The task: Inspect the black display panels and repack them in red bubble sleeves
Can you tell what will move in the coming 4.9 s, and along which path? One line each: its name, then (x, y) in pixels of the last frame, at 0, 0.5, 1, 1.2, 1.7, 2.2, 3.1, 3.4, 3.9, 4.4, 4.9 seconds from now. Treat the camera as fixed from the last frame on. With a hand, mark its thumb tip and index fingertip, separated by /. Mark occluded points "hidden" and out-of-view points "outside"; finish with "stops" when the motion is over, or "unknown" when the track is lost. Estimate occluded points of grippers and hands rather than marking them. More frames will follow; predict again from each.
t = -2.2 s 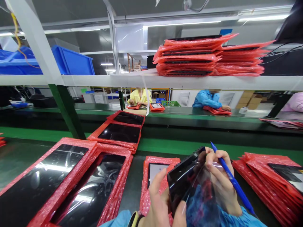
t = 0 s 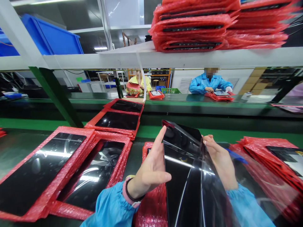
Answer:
black display panel: (192, 180) (194, 180) (174, 195) (169, 199) (203, 203) (215, 207) (164, 203) (162, 202) (128, 190) (96, 173) (97, 171)
red bubble sleeve: (152, 205) (152, 205) (152, 205) (152, 205) (161, 221) outside (167, 210) (164, 213) (130, 196) (97, 176) (98, 174)
blue pen: (233, 154) (233, 152) (196, 158) (190, 161) (231, 170) (248, 177) (183, 163) (204, 166) (209, 162) (202, 165) (210, 186)
left hand: (174, 179)/(166, 127) (162, 142)/(161, 127) (144, 159)/(142, 152) (144, 169)/(140, 165) (151, 185)/(140, 188) (149, 176)/(151, 172) (150, 173)/(145, 169) (151, 168)/(149, 164) (125, 158)/(126, 153) (99, 149)/(97, 144) (117, 154)/(123, 148)
right hand: (204, 140)/(212, 138) (207, 140)/(218, 133) (180, 150)/(185, 148) (178, 155)/(182, 152) (210, 157)/(215, 154) (223, 157)/(225, 154) (178, 156)/(180, 151) (196, 157)/(198, 153) (199, 154)/(198, 153) (192, 156)/(189, 154) (201, 170)/(185, 169)

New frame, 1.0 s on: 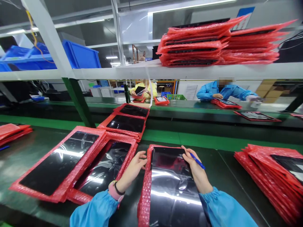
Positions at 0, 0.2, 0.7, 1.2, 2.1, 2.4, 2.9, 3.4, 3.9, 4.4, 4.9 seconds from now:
black display panel: (174, 188) (170, 192) (201, 198) (211, 200) (167, 199) (166, 198) (137, 185) (107, 169) (111, 164) stops
red bubble sleeve: (166, 190) (166, 190) (161, 197) (167, 195) (167, 195) (164, 195) (138, 186) (108, 171) (112, 166) stops
blue pen: (196, 160) (191, 163) (230, 173) (245, 179) (185, 165) (205, 170) (211, 167) (204, 169) (210, 188) (199, 194) (203, 190)
left hand: (149, 158)/(147, 153) (148, 168)/(144, 165) (155, 183)/(145, 185) (153, 173)/(155, 170) (154, 172)/(149, 168) (155, 166)/(153, 163) (131, 157)/(133, 152) (109, 147)/(107, 143) (125, 153)/(130, 148) (153, 162)/(154, 163) (162, 170)/(161, 163)
right hand: (182, 152)/(187, 151) (180, 156)/(184, 154) (210, 160)/(216, 158) (221, 159)/(225, 158) (180, 158)/(182, 154) (197, 160)/(199, 157) (201, 158)/(200, 158) (194, 160)/(192, 158) (201, 172)/(186, 171) (180, 189)/(191, 200) (185, 179)/(191, 191)

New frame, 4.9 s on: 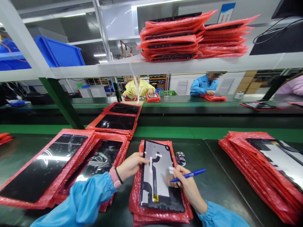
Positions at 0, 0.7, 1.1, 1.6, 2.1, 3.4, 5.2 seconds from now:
black display panel: (160, 175) (159, 152) (156, 139) (147, 133) (159, 135) (134, 118) (145, 140)
blue pen: (188, 175) (222, 164) (200, 156) (197, 147) (200, 148) (181, 159) hidden
left hand: (151, 163)/(150, 157) (147, 140)/(145, 132) (143, 133)/(140, 122) (141, 131)/(140, 127) (153, 149)/(164, 143) (112, 126)/(113, 128) (115, 126)/(115, 130)
right hand: (173, 168)/(178, 178) (199, 144)/(189, 143) (173, 140)/(174, 146) (174, 138)/(171, 135) (187, 140)/(172, 139) (162, 149)/(166, 128) unknown

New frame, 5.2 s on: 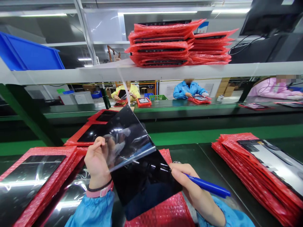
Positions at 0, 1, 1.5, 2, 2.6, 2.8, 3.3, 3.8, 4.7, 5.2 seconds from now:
black display panel: (140, 163) hidden hidden (160, 183) (164, 180) (162, 181) (159, 182) stops
blue pen: hidden (178, 190) (198, 192) (220, 183) (210, 165) (206, 161) (202, 156) (196, 149) (199, 150) (197, 152)
left hand: (101, 143)/(101, 148) (103, 154)/(110, 165) (108, 167)/(118, 173) unknown

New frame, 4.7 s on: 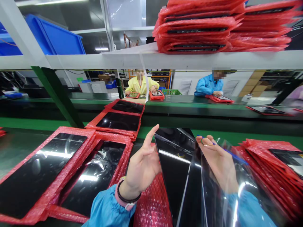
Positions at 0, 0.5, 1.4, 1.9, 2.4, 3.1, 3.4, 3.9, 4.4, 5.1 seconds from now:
black display panel: (187, 180) (190, 180) (169, 198) (171, 208) (126, 195) (95, 180) stops
black display panel: hidden hidden hidden hidden (173, 191) (173, 191) (173, 191) (173, 191) (173, 191) (173, 177)
red bubble sleeve: (152, 203) (152, 203) (169, 198) (169, 203) (128, 193) (97, 182) stops
blue pen: (226, 153) (225, 154) (193, 166) (202, 166) (205, 168) (217, 180) (207, 192) (204, 198) (205, 193) (255, 204)
left hand: (155, 149)/(156, 126) (156, 154)/(160, 126) (145, 180)/(142, 174) (155, 186)/(148, 180) (118, 168)/(119, 161) (83, 164)/(87, 157) (105, 171)/(112, 160) (152, 186)/(152, 176) (155, 175)/(152, 174) (161, 156)/(156, 145)
right hand: (206, 145)/(212, 138) (199, 145)/(211, 136) (181, 159)/(185, 157) (193, 158)/(193, 157) (194, 159)/(192, 159) (204, 163)/(199, 160) (201, 176)/(185, 177) (184, 192)/(194, 203) (185, 185)/(193, 196) (222, 172)/(208, 168)

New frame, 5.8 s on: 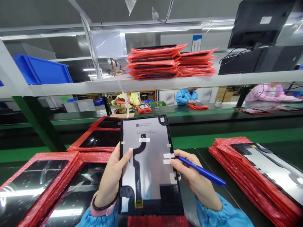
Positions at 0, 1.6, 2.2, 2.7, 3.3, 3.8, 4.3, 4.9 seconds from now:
black display panel: (149, 165) (160, 156) (151, 153) (136, 146) (135, 150) (136, 163) (133, 166) (134, 169)
blue pen: (200, 170) (195, 174) (189, 180) (183, 186) (187, 186) (199, 192) (204, 195) (202, 187)
left hand: (133, 148)/(129, 136) (136, 162)/(138, 164) (115, 146)/(117, 146) (98, 148)/(101, 147) (100, 146)/(101, 146) (101, 146)/(101, 148) (101, 146)/(102, 148) (106, 147)/(105, 148)
right hand: (170, 158)/(170, 160) (184, 170)/(174, 162) unknown

